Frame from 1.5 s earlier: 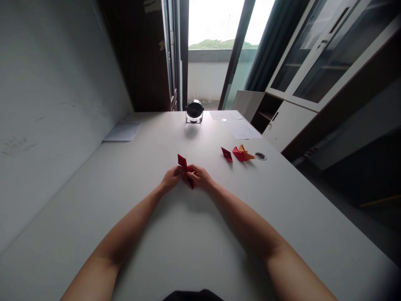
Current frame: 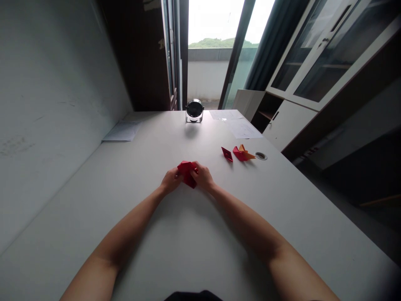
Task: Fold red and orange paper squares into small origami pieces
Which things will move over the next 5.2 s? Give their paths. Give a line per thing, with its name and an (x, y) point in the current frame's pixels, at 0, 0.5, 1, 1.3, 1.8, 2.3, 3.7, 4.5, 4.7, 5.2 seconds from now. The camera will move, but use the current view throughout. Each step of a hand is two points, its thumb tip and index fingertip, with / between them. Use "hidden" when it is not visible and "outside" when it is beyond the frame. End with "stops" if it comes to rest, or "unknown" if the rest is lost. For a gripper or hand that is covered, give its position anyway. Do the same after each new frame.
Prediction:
red folded origami paper: (187, 173) (185, 176) (185, 176) (184, 175) (183, 173) (187, 170) (188, 179) (189, 180) stops
left hand: (184, 176)/(187, 173) (181, 170)/(183, 162) (180, 173)/(182, 162) (179, 172)/(182, 163) (178, 173)/(182, 167) (175, 171)/(178, 168) (181, 174)/(184, 171) (185, 173)/(186, 175) stops

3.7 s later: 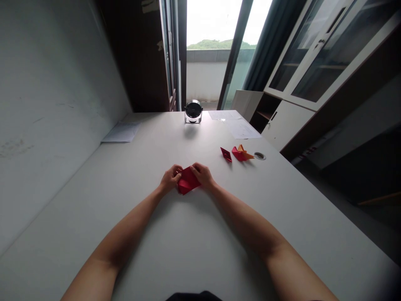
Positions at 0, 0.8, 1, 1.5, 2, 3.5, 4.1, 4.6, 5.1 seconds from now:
red folded origami paper: (187, 180) (188, 181) (188, 182) (188, 183) (187, 177) (181, 169) (184, 176) (185, 179) (185, 180)
left hand: (180, 175)/(183, 171) (184, 174)/(185, 176) (184, 173)/(184, 176) (184, 174)/(184, 178) (180, 170)/(180, 173) (173, 165)/(174, 167) (177, 166)/(181, 170) (183, 172)/(183, 171) (182, 171)/(183, 173)

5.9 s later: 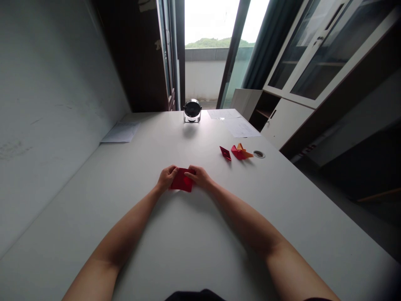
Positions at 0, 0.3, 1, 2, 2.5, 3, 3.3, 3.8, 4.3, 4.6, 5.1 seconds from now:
right hand: (185, 174)/(191, 176) (186, 173)/(192, 176) (188, 169)/(194, 174) (191, 168)/(192, 170) (191, 167)/(192, 170) (192, 167)/(191, 170) (191, 168)/(191, 170) (187, 174)/(188, 169) stops

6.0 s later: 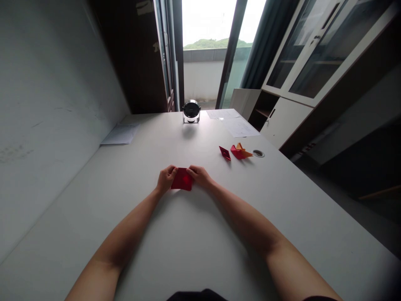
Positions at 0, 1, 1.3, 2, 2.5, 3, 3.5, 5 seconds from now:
red folded origami paper: (182, 179) (181, 178) (182, 178) (178, 171) (178, 171) (180, 171) stops
left hand: (177, 169)/(178, 173) (175, 168)/(176, 173) (176, 168)/(176, 173) (169, 163)/(171, 167) (170, 163)/(171, 165) (173, 164)/(174, 167) (180, 168)/(180, 166) (182, 171)/(183, 170)
right hand: (187, 170)/(191, 175) (189, 168)/(191, 172) (189, 168)/(191, 172) (187, 176)/(187, 175) (186, 175)/(187, 175) (186, 176)/(185, 177) (184, 178)/(182, 176) (187, 173)/(190, 176)

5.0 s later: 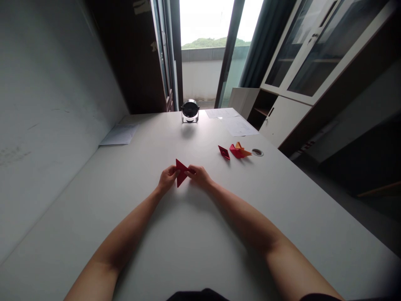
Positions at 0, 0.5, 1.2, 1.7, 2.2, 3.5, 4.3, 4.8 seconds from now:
red folded origami paper: (181, 173) (183, 175) (183, 174) (187, 177) (187, 179) (186, 180) (183, 174) (181, 173)
left hand: (181, 171)/(182, 170) (183, 174)/(184, 174) (183, 173)/(184, 174) (183, 175)/(184, 179) (184, 176)/(183, 181) (183, 177)/(182, 182) (180, 172)/(179, 178) (178, 170)/(178, 176)
right hand: (186, 173)/(190, 176) (186, 172)/(190, 176) (187, 171)/(192, 174) (187, 173)/(191, 176) (188, 170)/(192, 175) (191, 167)/(191, 170) (187, 170)/(189, 170) (188, 172)/(188, 171)

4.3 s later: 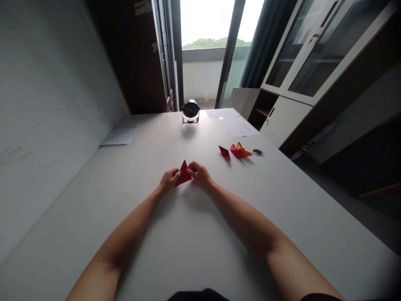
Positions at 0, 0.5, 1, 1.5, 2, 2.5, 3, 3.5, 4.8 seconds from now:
left hand: (181, 172)/(180, 178) (179, 170)/(179, 176) (178, 170)/(180, 175) (179, 171)/(182, 172) (180, 175)/(184, 170) (182, 172)/(184, 173) stops

